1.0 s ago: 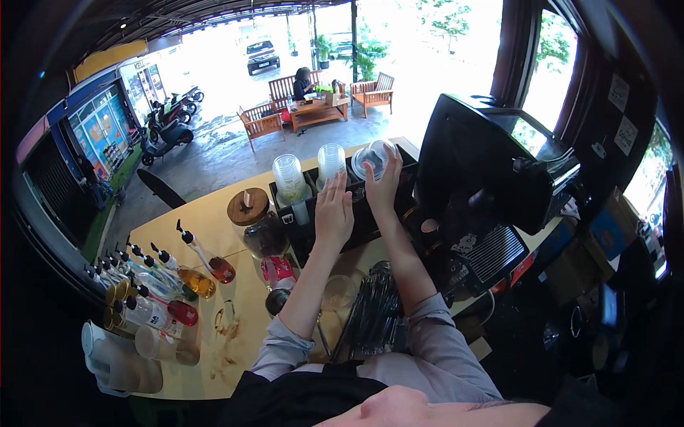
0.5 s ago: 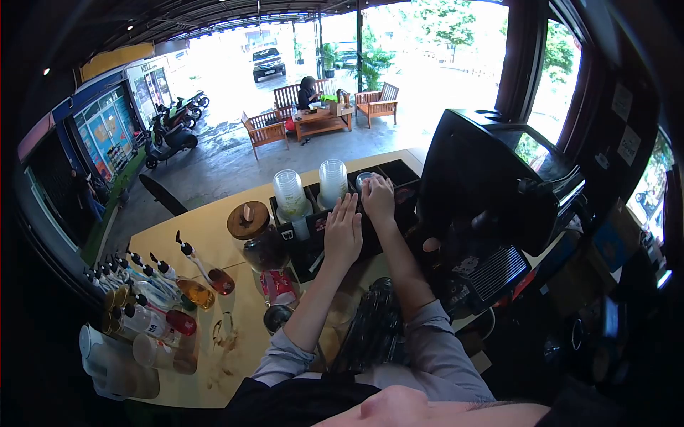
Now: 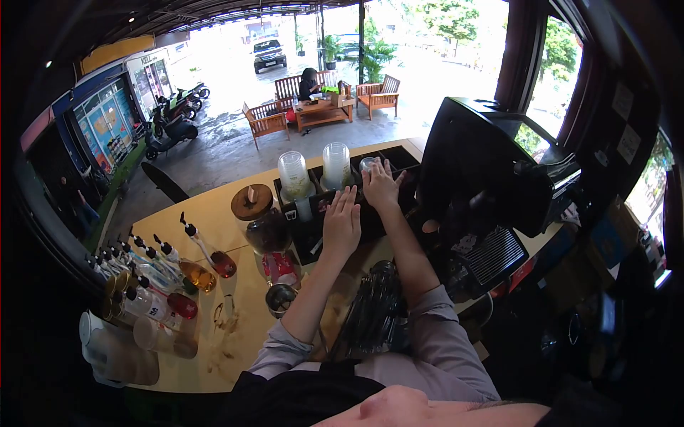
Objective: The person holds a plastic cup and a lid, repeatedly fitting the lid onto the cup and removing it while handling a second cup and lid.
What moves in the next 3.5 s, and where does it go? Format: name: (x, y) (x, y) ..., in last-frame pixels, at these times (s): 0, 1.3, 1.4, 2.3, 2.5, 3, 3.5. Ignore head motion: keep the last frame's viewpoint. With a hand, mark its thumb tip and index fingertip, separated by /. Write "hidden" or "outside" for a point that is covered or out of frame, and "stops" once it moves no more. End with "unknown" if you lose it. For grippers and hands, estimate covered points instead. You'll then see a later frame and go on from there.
clear plastic cup: (343, 291) (342, 301) (345, 301) (355, 289) (364, 261) (387, 174) (376, 152)
left hand: (357, 203)/(353, 184) (327, 300)/(325, 278) (322, 298)/(322, 280) (322, 278)/(339, 266) (323, 251)/(339, 239) (347, 198)/(350, 185) (355, 183)/(351, 166)
right hand: (365, 169)/(373, 159) (354, 297)/(353, 282) (359, 296)/(358, 280) (359, 277)/(365, 261) (366, 250)/(375, 232) (376, 173)/(403, 149) (368, 157)/(380, 134)

